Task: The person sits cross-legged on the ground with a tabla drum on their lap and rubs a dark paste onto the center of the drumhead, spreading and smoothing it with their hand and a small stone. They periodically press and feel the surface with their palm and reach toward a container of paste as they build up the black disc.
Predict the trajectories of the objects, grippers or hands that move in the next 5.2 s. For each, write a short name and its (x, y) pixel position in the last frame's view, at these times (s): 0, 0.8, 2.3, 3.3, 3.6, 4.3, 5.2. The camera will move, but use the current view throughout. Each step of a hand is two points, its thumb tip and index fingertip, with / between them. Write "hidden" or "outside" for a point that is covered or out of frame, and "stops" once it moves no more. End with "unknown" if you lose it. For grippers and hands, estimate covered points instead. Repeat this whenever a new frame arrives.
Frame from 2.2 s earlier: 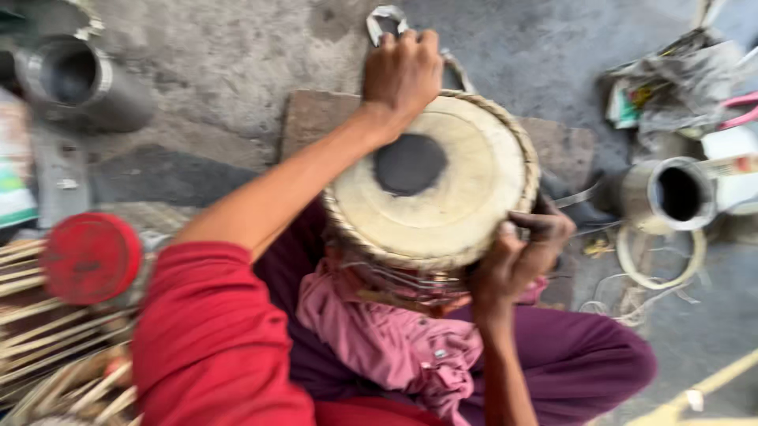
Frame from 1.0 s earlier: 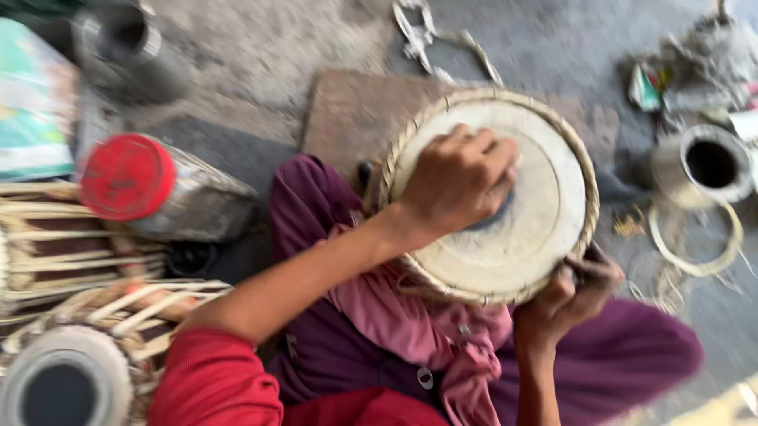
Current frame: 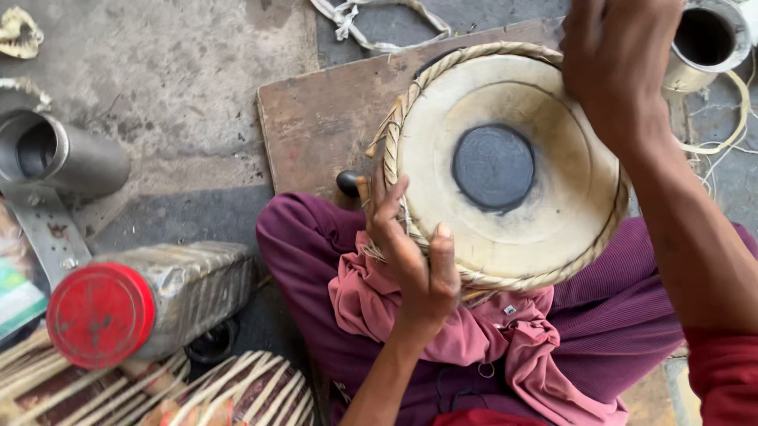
tabla drum with metal body and cream head: (507, 169) (508, 163) (499, 178) (504, 178) (504, 178) (504, 178) (536, 164)
large black polishing stone: hidden hidden (515, 359) (487, 364) (485, 372) (481, 393) (540, 149)
left hand: (448, 213)/(412, 169) (445, 235)/(412, 197) (534, 251)/(500, 165) (429, 172)/(421, 120) (495, 199)/(476, 138) (475, 338)/(487, 247) (461, 210)/(441, 161)

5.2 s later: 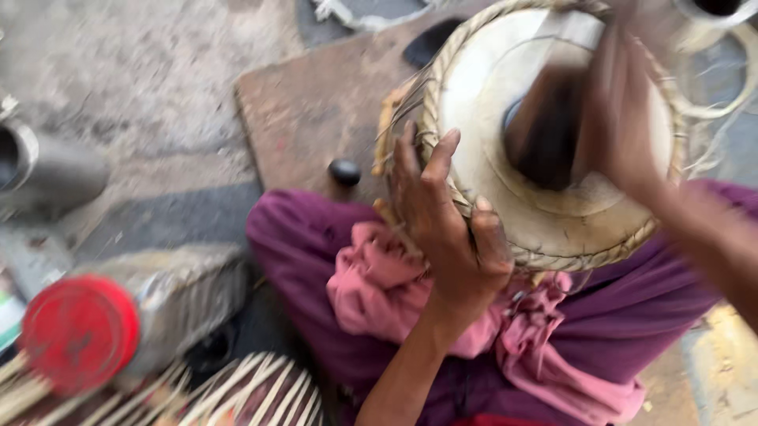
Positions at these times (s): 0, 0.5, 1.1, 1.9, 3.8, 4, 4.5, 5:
tabla drum with metal body and cream head: (545, 142) (552, 121) (576, 116) (566, 93) (546, 118) (541, 130) (523, 173) (518, 171)
large black polishing stone: (559, 124) hidden hidden hidden hidden hidden (658, 33) (708, 152)
left hand: (464, 198)/(439, 145) (488, 164)/(467, 119) (541, 157)/(510, 108) (500, 137)/(479, 104) (468, 168)/(439, 146) (467, 191)/(436, 168) (430, 249)/(405, 211) (453, 276)/(445, 268)
right hand: (585, 41)/(581, 12) (571, 15)/outside (591, 39)/(602, 31) (571, 5)/outside (529, 5)/outside outside (686, 16)/(699, 9) (728, 121)/(709, 118)

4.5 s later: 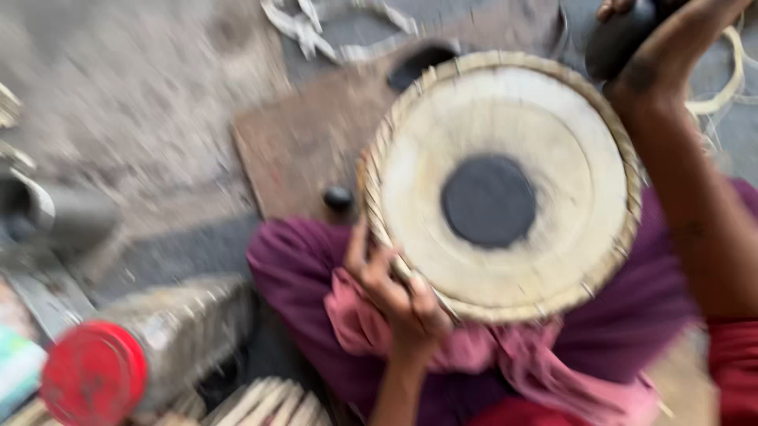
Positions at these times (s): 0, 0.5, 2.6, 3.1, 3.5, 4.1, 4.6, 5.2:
tabla drum with metal body and cream head: (503, 187) (495, 187) (452, 158) (436, 135) (454, 155) (434, 161) (442, 160) (422, 147)
large black polishing stone: (621, 41) (675, 149) hidden hidden hidden hidden hidden hidden
left hand: (421, 267)/(394, 232) (444, 292)/(434, 286) unknown
right hand: (657, 15)/(669, 7) (711, 114)/(693, 111) (585, 102)/(554, 116) (575, 101)/(551, 104) (578, 113)/(552, 119) (560, 153)/(550, 145) (569, 169)/(562, 143) (566, 162)/(553, 143)

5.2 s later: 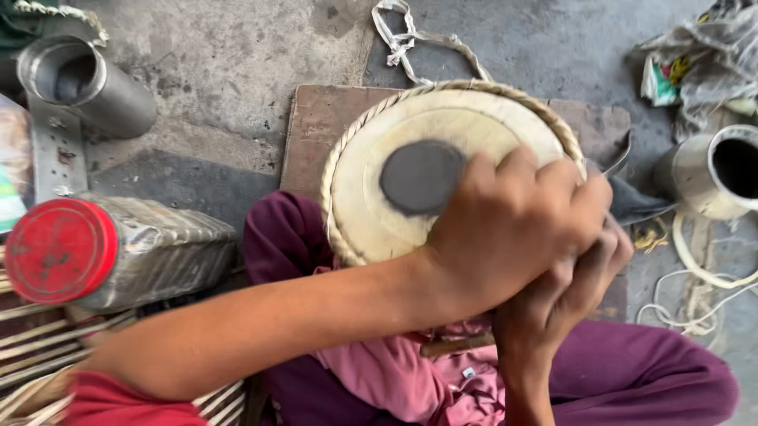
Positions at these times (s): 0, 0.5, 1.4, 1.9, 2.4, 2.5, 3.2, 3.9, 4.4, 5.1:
tabla drum with metal body and cream head: (452, 189) (474, 223) hidden hidden (541, 271) (538, 272) (513, 246) (512, 245) (513, 258) (505, 273)
large black polishing stone: hidden hidden (314, 154) (327, 160) (334, 161) (335, 162) (345, 163) (345, 163) (352, 153) (362, 203)
left hand: (519, 172)/(523, 164) (434, 53)/(435, 44) (321, 113)/(306, 131) (327, 122)/(320, 142) (368, 140)/(356, 118) (372, 140)/(347, 117) (262, 291)/(254, 304) (284, 231)/(279, 233) (374, 151)/(332, 132) (384, 222)/(350, 167)
right hand: (574, 263)/(570, 242) (608, 280)/(598, 270) unknown

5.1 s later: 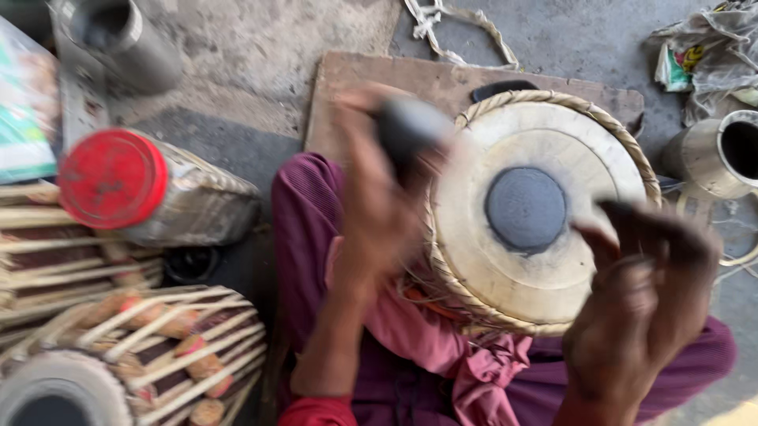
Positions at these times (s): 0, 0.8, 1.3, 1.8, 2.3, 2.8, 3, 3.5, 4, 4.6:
tabla drum with metal body and cream head: (539, 213) (539, 213) (539, 213) (539, 213) (574, 195) (605, 177) (602, 183) (614, 165) (617, 163) (619, 163)
large black polishing stone: (411, 134) (687, 258) (583, 248) (593, 271) (544, 217) (594, 221) (662, 173) (578, 264) (597, 212) (592, 207)
left hand: (426, 159)/(389, 112) (388, 111)/(439, 165) (390, 119)/(427, 195) (439, 211)/(410, 172) (485, 213)/(476, 166) (527, 183)/(507, 138) (536, 179)/(514, 144) (549, 186)/(517, 149) (542, 176)/(515, 149) (560, 177)/(530, 149)
right hand: (647, 277)/(651, 238) outside/(709, 206) (619, 211)/(624, 221) (653, 191)/(648, 184) (625, 145)/(642, 136) (667, 120)/(693, 97) (667, 126)/(694, 117) (687, 132)/(687, 121) (662, 113)/(663, 107) (644, 80)/(644, 84)

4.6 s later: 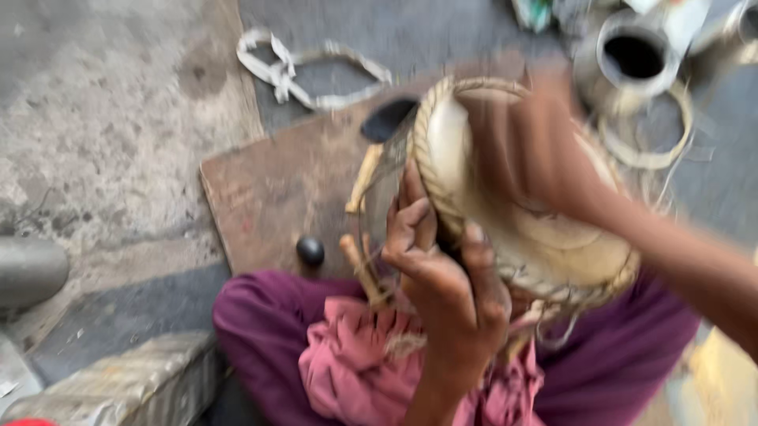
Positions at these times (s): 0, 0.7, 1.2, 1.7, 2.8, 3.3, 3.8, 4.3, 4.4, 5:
tabla drum with metal body and cream head: (515, 199) (499, 217) (489, 197) (473, 247) (476, 258) (472, 259) stops
left hand: (469, 236)/(427, 216) (423, 247)/(371, 210) (401, 243)/(365, 195) (403, 325)/(337, 288) (503, 354)/(435, 282) (522, 329)/(451, 263) (518, 334)/(437, 269) (562, 351)/(484, 263) (546, 336)/(464, 254) (431, 290)/(440, 260)
right hand: (502, 69)/(505, 67) (467, 30)/outside (452, 77)/(462, 43) (560, 54)/(556, 43) (621, 147)/(574, 143) (618, 139)/(565, 138) (618, 133)/(564, 134) (611, 137)/(583, 125) (612, 140)/(576, 132) (618, 135)/(579, 126)

